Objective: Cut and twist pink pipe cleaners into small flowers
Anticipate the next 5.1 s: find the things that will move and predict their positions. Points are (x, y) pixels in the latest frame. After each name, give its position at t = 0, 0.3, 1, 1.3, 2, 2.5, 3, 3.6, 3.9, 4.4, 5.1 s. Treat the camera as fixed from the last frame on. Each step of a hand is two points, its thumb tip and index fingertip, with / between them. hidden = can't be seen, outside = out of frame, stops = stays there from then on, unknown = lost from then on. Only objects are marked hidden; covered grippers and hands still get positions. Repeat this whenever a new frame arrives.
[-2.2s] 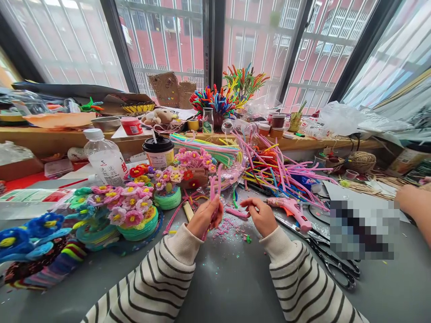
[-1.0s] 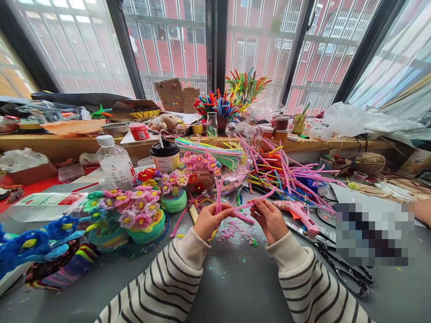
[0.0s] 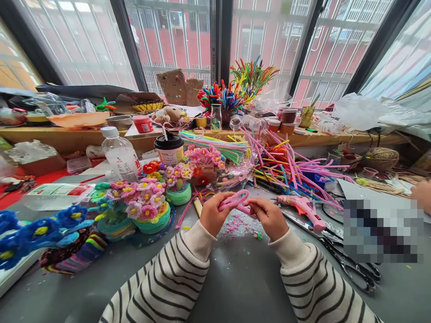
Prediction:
pink pipe cleaner bunch: (234, 200) (235, 203) (228, 198) (228, 198) (230, 195) (229, 197) (229, 195) (237, 198) (244, 202) (241, 198) (232, 192)
left hand: (237, 205)/(236, 196) (236, 204)/(238, 202) (234, 202)/(235, 202) (235, 202)/(235, 203) (235, 199)/(233, 201) (235, 199)/(233, 200) (234, 198)/(233, 199) (240, 199)/(245, 221) (246, 207)/(252, 230) (240, 200)/(241, 211) (238, 201)/(237, 197)
right hand: (251, 205)/(244, 206) (248, 207)/(242, 207) (243, 215)/(239, 204) (246, 212)/(241, 208) (249, 208)/(244, 203) (248, 210)/(243, 205) (252, 204)/(248, 202) (246, 206)/(241, 203) (246, 206)/(245, 210) (265, 192)/(264, 194) (251, 200)/(248, 203)

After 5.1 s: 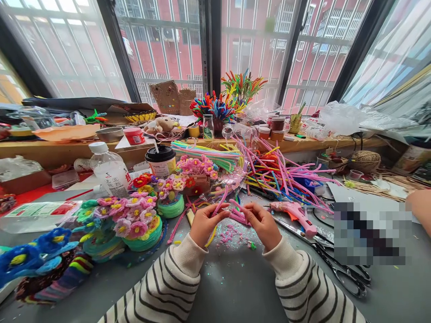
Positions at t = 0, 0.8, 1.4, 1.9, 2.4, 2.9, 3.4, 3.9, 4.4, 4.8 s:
pink pipe cleaner bunch: (226, 204) (226, 210) (224, 211) (230, 213) (221, 205) (219, 203) (230, 212) (233, 215) stops
left hand: (231, 213)/(230, 208) (226, 208)/(226, 210) (227, 210)/(225, 214) (232, 217)/(230, 222) (224, 207)/(224, 212) (220, 205)/(221, 207) (233, 216)/(232, 217) (236, 220)/(234, 222) (239, 228)/(235, 225) (239, 224)/(233, 223)
right hand: (244, 211)/(242, 213) (238, 222)/(237, 209) (240, 219)/(238, 218) (249, 212)/(245, 208) (249, 219)/(249, 218) (256, 211)/(250, 210) (249, 211)/(248, 208) (249, 210)/(250, 205) (247, 212)/(247, 203) (238, 221)/(237, 212)

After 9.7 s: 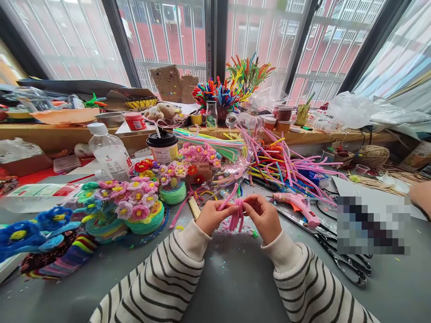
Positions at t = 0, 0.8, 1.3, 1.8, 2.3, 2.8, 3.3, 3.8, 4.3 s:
pink pipe cleaner bunch: (237, 208) (235, 208) (235, 209) (235, 209) (234, 206) (232, 208) (228, 203) (238, 208) (228, 194)
left hand: (240, 209)/(240, 212) (243, 215)/(240, 211) (241, 209)/(243, 218) (242, 211)/(238, 221) (241, 209)/(238, 216) (240, 209)/(231, 218) (235, 202)/(238, 208) (243, 212)/(247, 216) (232, 199)/(235, 198)
right hand: (244, 205)/(244, 203) (243, 206)/(240, 203) (243, 207)/(238, 200) (242, 208)/(236, 199) (240, 207)/(235, 195) (237, 210)/(231, 200) (234, 213)/(231, 200) (260, 195)/(255, 194) (276, 185)/(273, 190)

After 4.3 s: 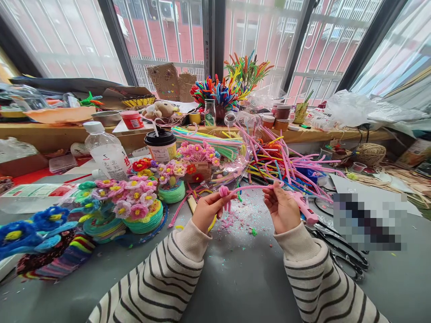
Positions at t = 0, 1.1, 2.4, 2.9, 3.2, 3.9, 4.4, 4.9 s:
pink pipe cleaner bunch: (228, 192) (228, 194) (228, 191) (230, 194) (230, 194) (239, 205) (237, 201) (239, 206)
left hand: (231, 197)/(234, 196) (221, 192)/(230, 196) (224, 191)/(234, 190) (224, 190)/(236, 193) (227, 193)/(236, 193) (242, 210)/(246, 215) (240, 207)/(242, 209) (244, 211)/(245, 217)
right hand: (275, 183)/(272, 188) (273, 183)/(268, 186) (269, 185)/(266, 187) (266, 188)/(264, 189) (266, 187)/(261, 190) (268, 187)/(267, 196) (247, 202)/(248, 201) (245, 202)/(245, 204)

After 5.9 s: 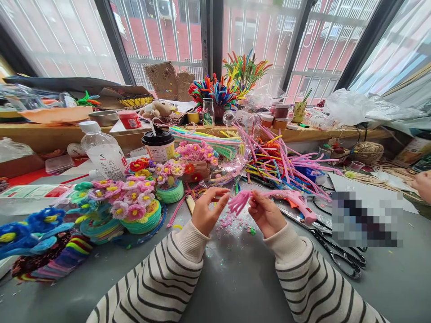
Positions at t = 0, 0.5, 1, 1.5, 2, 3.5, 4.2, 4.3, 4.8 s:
pink pipe cleaner bunch: (242, 198) (232, 200) (225, 196) (221, 192) (222, 194) (223, 194) (222, 193) (220, 192) (212, 191)
left hand: (230, 198)/(231, 195) (235, 200)/(235, 209) (227, 194)/(228, 202) (221, 189)/(223, 197) (224, 191)/(226, 200) (224, 190)/(227, 199) (223, 189)/(224, 199) (220, 188)/(221, 198) (206, 183)/(208, 192)
right hand: (255, 191)/(255, 194) (248, 196)/(248, 193) (251, 190)/(247, 189) (264, 186)/(266, 182) (268, 186)/(269, 182) (264, 189)/(262, 180) (264, 189)/(257, 187) (262, 190)/(256, 188) (254, 203)/(247, 205)

